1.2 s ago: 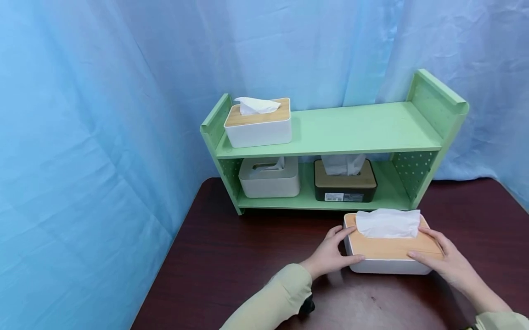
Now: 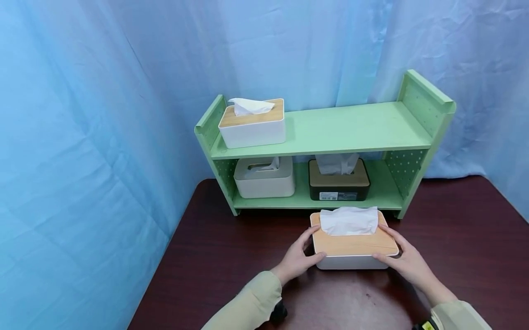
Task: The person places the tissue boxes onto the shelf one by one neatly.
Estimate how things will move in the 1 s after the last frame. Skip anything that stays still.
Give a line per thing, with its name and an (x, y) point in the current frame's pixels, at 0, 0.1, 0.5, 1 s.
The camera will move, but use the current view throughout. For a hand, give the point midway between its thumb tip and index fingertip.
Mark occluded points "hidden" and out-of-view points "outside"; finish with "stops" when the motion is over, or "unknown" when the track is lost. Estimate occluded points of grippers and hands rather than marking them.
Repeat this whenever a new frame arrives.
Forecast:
large white tissue box with wooden lid: (352, 240) (351, 240) (351, 229) (356, 195)
left hand: (327, 237) (326, 238) (323, 229) (319, 202)
right hand: (378, 236) (377, 237) (381, 227) (392, 200)

